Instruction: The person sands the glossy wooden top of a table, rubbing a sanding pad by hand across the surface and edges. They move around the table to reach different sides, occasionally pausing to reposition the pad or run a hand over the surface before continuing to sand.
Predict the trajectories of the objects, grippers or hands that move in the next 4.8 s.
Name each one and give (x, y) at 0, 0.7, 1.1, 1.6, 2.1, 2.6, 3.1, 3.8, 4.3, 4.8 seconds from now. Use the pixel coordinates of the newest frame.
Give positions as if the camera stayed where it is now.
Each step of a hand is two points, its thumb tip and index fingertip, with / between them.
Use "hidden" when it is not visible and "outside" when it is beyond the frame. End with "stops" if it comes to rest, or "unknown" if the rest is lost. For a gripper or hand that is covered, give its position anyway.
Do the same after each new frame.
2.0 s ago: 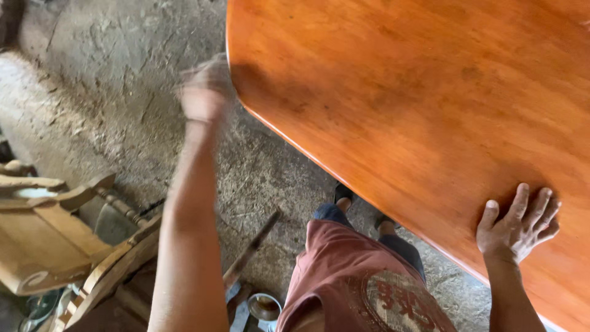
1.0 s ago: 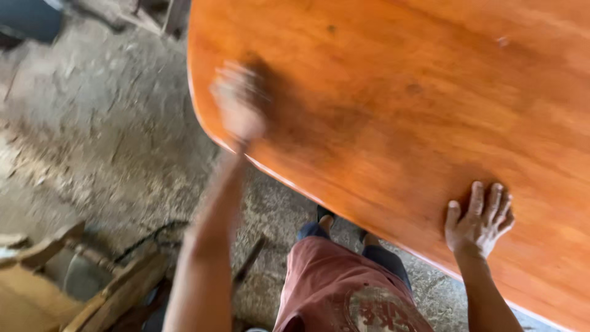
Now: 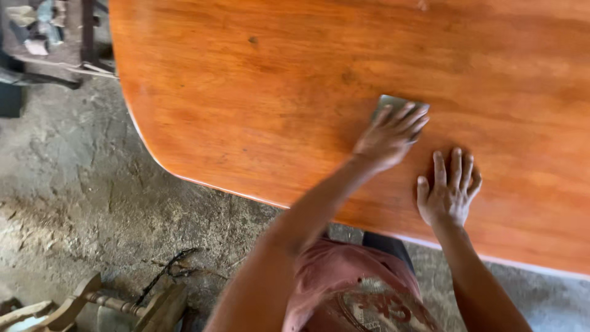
gray sanding pad: (398, 116) (458, 109) (172, 60) (339, 92) (407, 159) (398, 216) (575, 238) (564, 263) (555, 226) (575, 184)
left hand: (409, 140)/(420, 125) (483, 133)/(485, 115) (217, 30)/(201, 21) (358, 110)/(353, 99) (415, 179)/(423, 162) (398, 203)/(393, 199) (376, 141)/(383, 116) (355, 127)/(355, 100) (350, 128)/(352, 103) (344, 128)/(349, 105)
right hand: (421, 178)/(439, 153) (424, 180)/(450, 154) (427, 181)/(454, 155) (420, 182)/(447, 155) (425, 180)/(451, 155) (456, 232)/(465, 203) (549, 230)/(578, 215) (475, 203)/(516, 190) (457, 194)/(485, 177) (492, 163)/(517, 137)

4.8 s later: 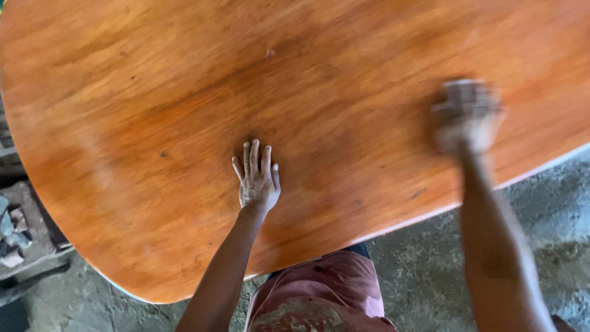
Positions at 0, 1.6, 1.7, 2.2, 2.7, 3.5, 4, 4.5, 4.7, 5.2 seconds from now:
gray sanding pad: (464, 97) (392, 42) outside (451, 6) (371, 60) (515, 34) (567, 51) (494, 57) (533, 53) (553, 86)
left hand: (275, 166)/(267, 147) (309, 137)/(290, 122) (310, 138)/(291, 122) (311, 137)/(292, 120) (308, 139)/(290, 124) (306, 140)/(290, 122) (307, 139)/(290, 120) (306, 138)/(290, 119) (305, 137)/(289, 119) (311, 126)/(293, 106)
right hand: (401, 119)/(400, 90) (385, 57)/(373, 42) (455, 17)/outside (421, 39)/(420, 16) (364, 86)/(355, 70) (461, 58)/(478, 27) (505, 64)/(523, 42) (440, 94)/(446, 68) (455, 82)/(472, 53) (500, 101)/(512, 78)

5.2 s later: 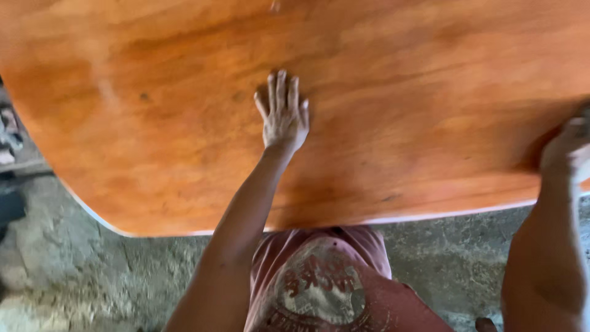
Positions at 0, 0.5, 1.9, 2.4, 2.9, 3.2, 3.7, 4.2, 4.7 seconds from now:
gray sanding pad: (583, 120) (256, 216) (265, 168) (5, 256) (101, 176) (88, 163) (47, 185) (215, 136) (149, 127)
left hand: (307, 98)/(293, 72) (195, 228)/(190, 202) (274, 183)/(264, 160) (16, 225)/(9, 231) (120, 176)/(104, 165) (122, 169)/(99, 160) (64, 178)/(39, 168) (227, 147)/(219, 121) (165, 138)/(149, 115)
right hand: (520, 121)/(544, 98) (260, 242)/(249, 224) (265, 106)/(265, 75) (277, 112)/(279, 80) (279, 110)/(282, 80) (277, 112)/(278, 80) (277, 112)/(278, 84) (281, 111)/(280, 84) (281, 113)/(281, 84)

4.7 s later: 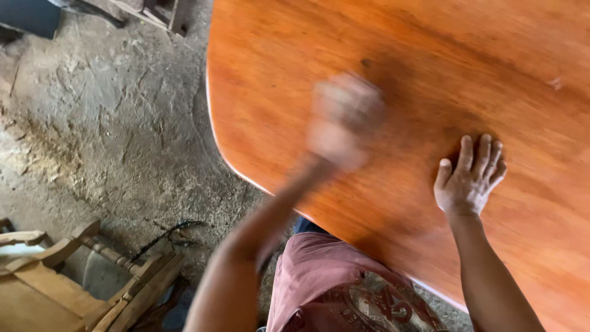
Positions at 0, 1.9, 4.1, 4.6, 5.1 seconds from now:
gray sanding pad: (353, 97) hidden (305, 210) (416, 249) outside
right hand: (444, 159)/(467, 137) (444, 167)/(468, 144) (433, 174)/(458, 153) (437, 282)/(411, 232) outside

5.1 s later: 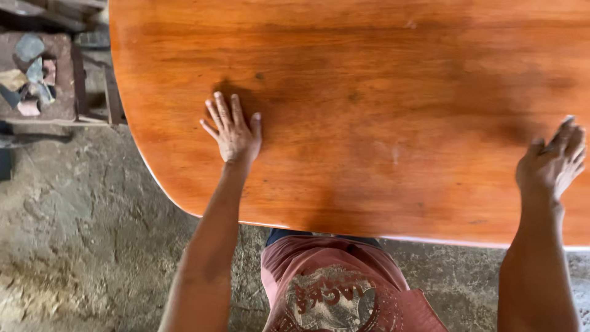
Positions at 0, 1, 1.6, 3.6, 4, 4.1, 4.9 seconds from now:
gray sanding pad: (564, 136) (281, 91) (298, 96) (417, 191) (358, 168) (386, 169) (570, 241)
left hand: (259, 110)/(232, 89) (257, 122)/(228, 100) (253, 126)/(228, 103) (328, 136)/(321, 106) (333, 143)/(329, 115) (333, 144)/(329, 116) (329, 148)/(325, 118)
right hand: (520, 135)/(554, 116) (303, 66)/(298, 51) (282, 111)/(281, 80) (447, 211)/(422, 184) (415, 176)/(413, 153) (441, 183)/(419, 159) (534, 218)/(570, 216)

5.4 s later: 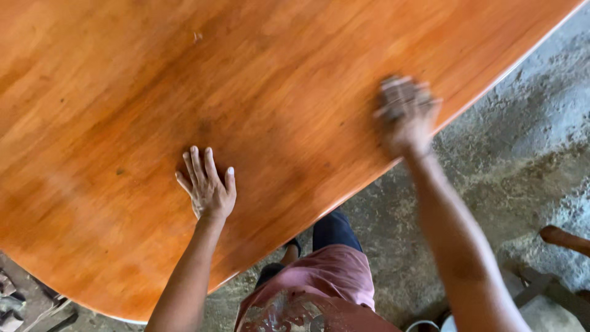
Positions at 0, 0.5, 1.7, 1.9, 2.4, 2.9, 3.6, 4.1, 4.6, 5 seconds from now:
gray sanding pad: (402, 97) (334, 139) outside outside outside (308, 34) outside outside outside outside
left hand: (231, 170)/(206, 150) (225, 174)/(201, 153) (457, 104)/(442, 100) (441, 66)/(428, 81) (300, 69)/(267, 75) (307, 75)/(276, 77) (312, 72)/(281, 76) (316, 74)/(285, 78) stops
right hand: (382, 102)/(386, 76) (326, 162)/(319, 144) outside outside outside (318, 47)/(297, 38) (271, 13)/outside outside outside outside

